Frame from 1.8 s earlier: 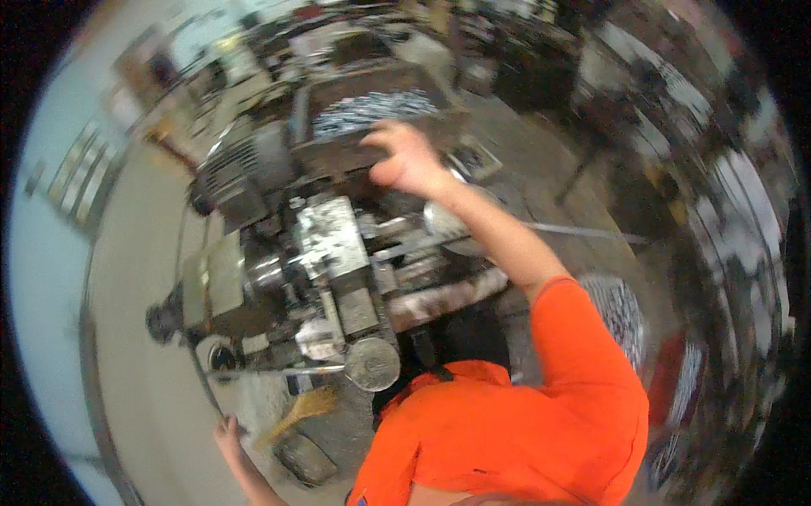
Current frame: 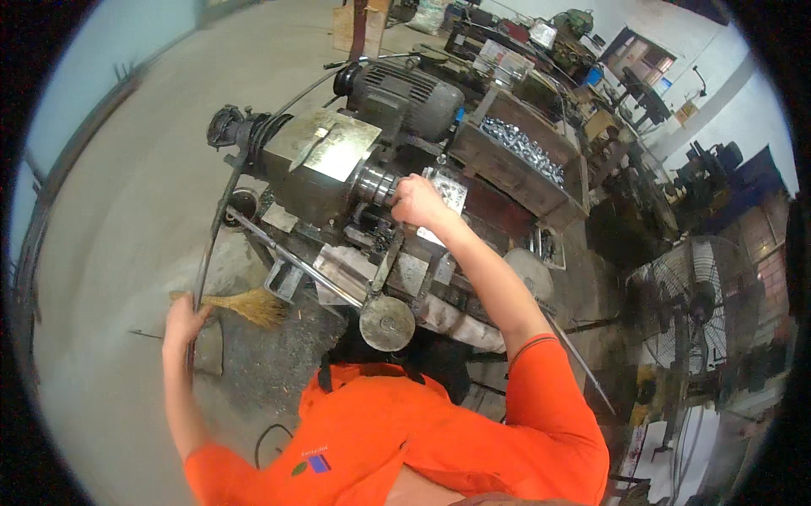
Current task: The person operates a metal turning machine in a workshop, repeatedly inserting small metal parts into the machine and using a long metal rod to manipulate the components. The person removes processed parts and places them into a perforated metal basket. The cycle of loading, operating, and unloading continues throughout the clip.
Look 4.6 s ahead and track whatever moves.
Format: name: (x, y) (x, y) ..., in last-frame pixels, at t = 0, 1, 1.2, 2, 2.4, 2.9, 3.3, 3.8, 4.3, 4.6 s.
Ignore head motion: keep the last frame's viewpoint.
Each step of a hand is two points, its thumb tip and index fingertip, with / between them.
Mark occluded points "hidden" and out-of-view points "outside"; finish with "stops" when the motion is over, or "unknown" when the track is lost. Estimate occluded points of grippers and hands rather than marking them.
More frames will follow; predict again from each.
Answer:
long curved metal lever rod: (203, 268) (153, 247) (161, 245) (173, 256) stops
long steel feed lever on disc: (578, 359) (578, 359) (578, 359) (567, 364) (521, 372) (523, 366) (576, 358) stops
left hand: (208, 306)/(194, 299) (139, 269)/(136, 265) (179, 245)/(172, 235) (230, 234)/(229, 239) (255, 226)/(247, 233) (251, 229)/(250, 237) (259, 227)/(258, 236) (275, 278)/(260, 284) (274, 290)/(261, 285) (208, 248)/(209, 243)
right hand: (401, 210)/(399, 206) (396, 195)/(398, 192) (446, 227)/(447, 219) (563, 379)/(572, 376) (510, 407)/(511, 411) (507, 409)/(511, 410) (570, 362)/(583, 357) (494, 378)/(500, 370) (523, 312)/(525, 299) (411, 219)/(410, 201)

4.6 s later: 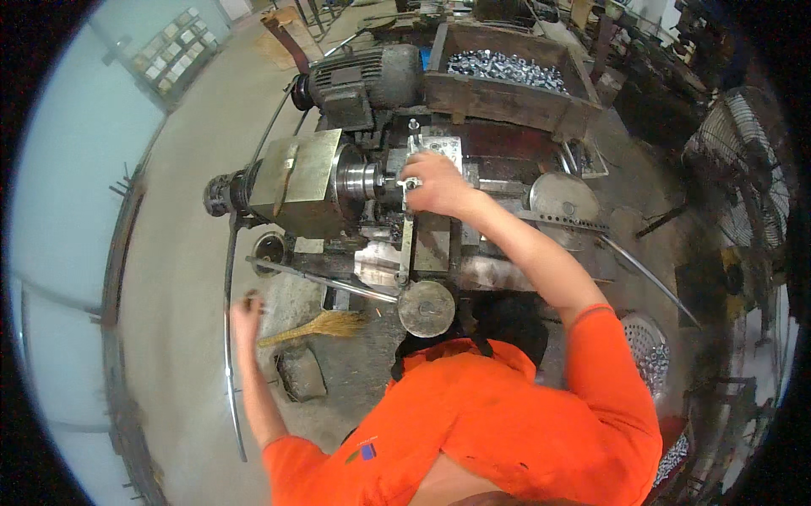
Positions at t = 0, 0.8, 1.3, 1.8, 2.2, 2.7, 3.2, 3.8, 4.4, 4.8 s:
long curved metal lever rod: (227, 323) (244, 293) (230, 288) (232, 269) (238, 293) (249, 297) (251, 316) (253, 319) (216, 321) (213, 309)
small shiny metal part: (387, 181) (438, 101) hidden hidden hidden hidden hidden hidden hidden hidden
small shiny metal part: hidden hidden hidden hidden hidden (657, 269) (394, 174) (387, 175) (391, 175) (386, 183)
left hand: (257, 298)/(256, 293) (262, 325)/(259, 328) (245, 316)/(242, 317) (253, 294)/(255, 299) (250, 317)/(249, 323) (262, 313)/(263, 316) (275, 346)/(259, 342) (274, 354)/(262, 355) (210, 351)/(208, 350) (223, 315)/(215, 308)
right hand: (414, 197)/(406, 180) (448, 130)/(446, 120) (562, 261)/(552, 240) (633, 360)/(637, 360) (632, 352)/(640, 349) (656, 277)/(654, 267) (405, 190)/(401, 183) (389, 184)/(390, 179) (377, 164)/(379, 170) (468, 170)/(461, 161)

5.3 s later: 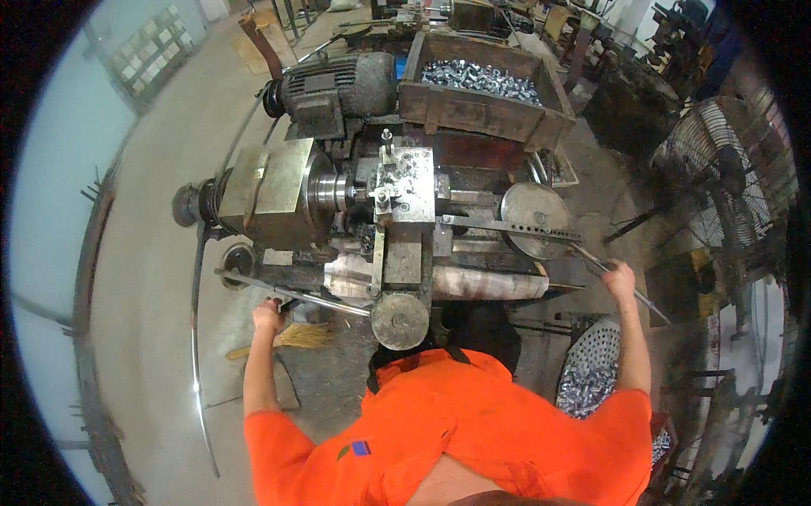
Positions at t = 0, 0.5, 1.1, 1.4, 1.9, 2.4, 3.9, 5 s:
long steel feed lever on disc: (621, 281) (584, 305) (559, 313) (591, 298) (623, 281) stops
small shiny metal part: (360, 192) (360, 192) (360, 192) (360, 192) (360, 192) (360, 192) (414, 242) (432, 283)
left hand: (285, 313)/(278, 302) (244, 276)/(253, 286) (257, 274)/(262, 287) (256, 276)/(263, 288) (289, 311)/(279, 309) (307, 318)/(294, 317) (363, 276)/(355, 257) (417, 275)/(433, 275)
right hand: (606, 274)/(611, 259) (589, 338)/(595, 335) (558, 353)/(563, 353) (600, 320)/(609, 308) (566, 307)/(581, 286) (556, 297)/(557, 286) (435, 274)/(425, 257) (446, 309)/(431, 294)

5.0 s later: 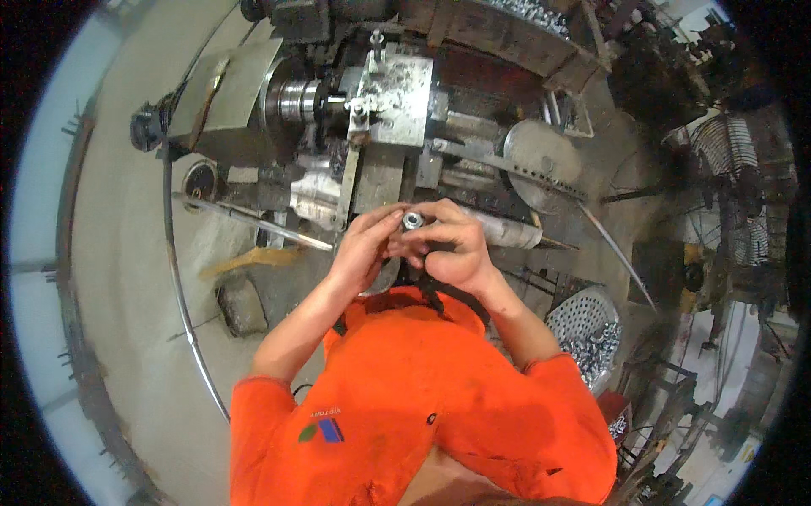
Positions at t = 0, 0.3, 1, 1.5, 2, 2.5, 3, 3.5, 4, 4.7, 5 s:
long curved metal lever rod: (176, 285) (176, 285) (176, 285) (176, 285) (176, 285) (176, 285) (176, 285) (177, 275) (137, 270) (152, 267) (152, 267)
small shiny metal part: (412, 221) (487, 92) hidden hidden hidden hidden hidden hidden hidden hidden hidden
small shiny metal part: hidden hidden hidden hidden (540, 326) (593, 283) (352, 89) (346, 89) (351, 90) (336, 103) (336, 103)
left hand: (394, 209)/(414, 210) (327, 201)/(342, 195) (290, 199)/(282, 189) (297, 191)/(287, 182) (296, 189)/(286, 182) (309, 203)/(307, 193) (168, 286)/(159, 277) (203, 299)/(194, 305) (139, 288)/(136, 286) (255, 232)/(247, 230) (212, 213)/(215, 216)
right hand: (424, 254)/(408, 235) (496, 125)/(488, 109) (602, 285)/(600, 266) (546, 338)/(546, 337) (540, 337)/(542, 335) (591, 306)/(590, 290) (364, 122)/(353, 107) (338, 106)/(345, 101) (340, 103)/(342, 99) (590, 221)/(595, 206) (607, 268)/(616, 266)

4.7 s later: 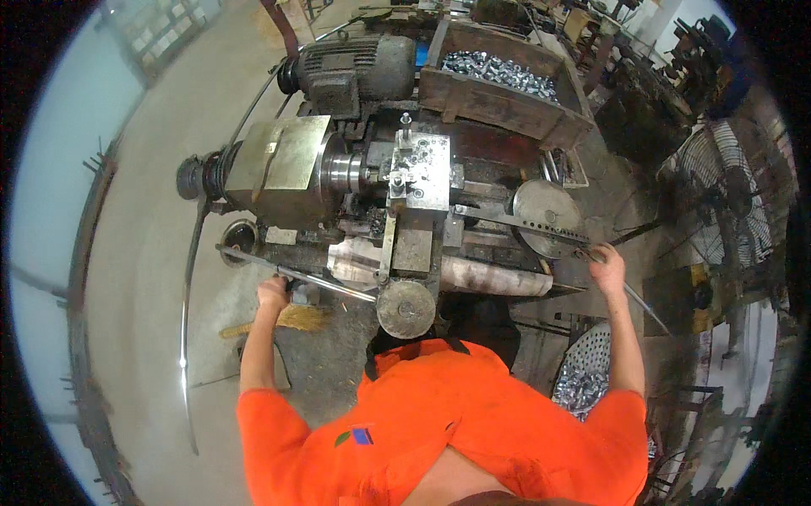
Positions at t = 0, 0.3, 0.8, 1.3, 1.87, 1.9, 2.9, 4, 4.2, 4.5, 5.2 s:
long steel feed lever on disc: (627, 288) (617, 292) (566, 313) (588, 305) (630, 286) stops
small shiny metal part: (371, 175) (371, 175) (371, 175) (371, 175) (371, 175) (371, 175) (415, 178) hidden hidden hidden hidden
left hand: (289, 290)/(282, 287) (253, 267)/(254, 270) (258, 250)/(257, 248) (258, 250)/(258, 255) (294, 285)/(282, 288) (300, 288)/(286, 290) (309, 305)/(297, 303) (245, 278)/(233, 267) (313, 262)/(309, 250) (334, 250)/(325, 253) (338, 256)/(332, 254)
right hand: (593, 262)/(596, 249) (615, 305)/(623, 301) (563, 349)/(562, 350) (593, 333)/(604, 323) (558, 315)/(572, 297) (555, 318)/(566, 302) (414, 191)/(404, 171) (476, 137)/(469, 103) (550, 232)/(548, 209) (583, 374)/(586, 367) (588, 358)/(582, 359)

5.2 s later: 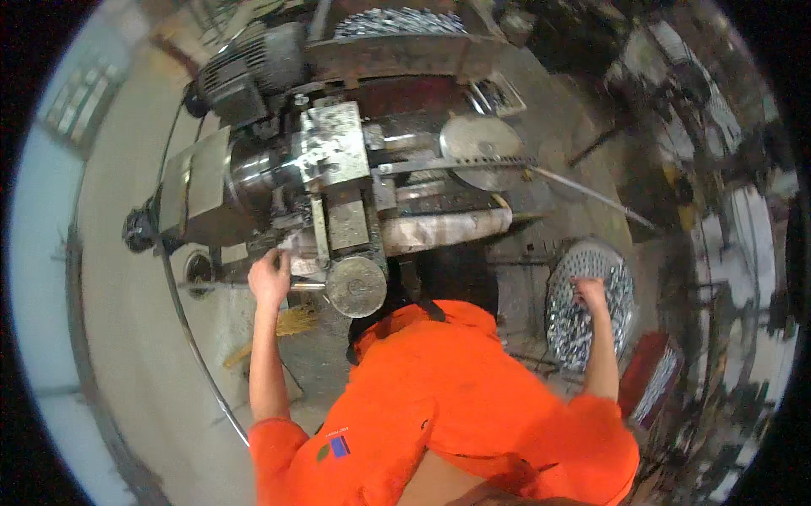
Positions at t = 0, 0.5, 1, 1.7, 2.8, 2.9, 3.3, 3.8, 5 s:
long curved metal lever rod: (190, 339) (190, 339) (200, 347) (166, 346) (178, 352) stops
short steel lever with round hub: (247, 286) (247, 286) (247, 286) (247, 286) (256, 284) (253, 288) (252, 285) (257, 283) (267, 279)
long steel feed lever on disc: (596, 196) (596, 196) (596, 196) (596, 196) (566, 224) (550, 232) (535, 239) (593, 201) (584, 203)
small shiny metal part: (574, 285) (369, 149) (285, 162) (293, 161) stops
left hand: (286, 253)/(281, 254) (219, 281)/(216, 275) (226, 379)/(215, 380) (171, 372)/(168, 370) (211, 274)/(218, 281) (221, 273)/(221, 277) (221, 273)/(222, 272) (225, 271)/(234, 275) (250, 313)/(244, 306)
right hand: (579, 283)/(573, 286) (406, 168)/(378, 162) (295, 169)/(295, 165) (295, 144)/(298, 142) (580, 249)/(586, 245) (561, 268)/(568, 261) (540, 282)/(546, 282) (589, 205)/(602, 188) (354, 149)/(332, 132)

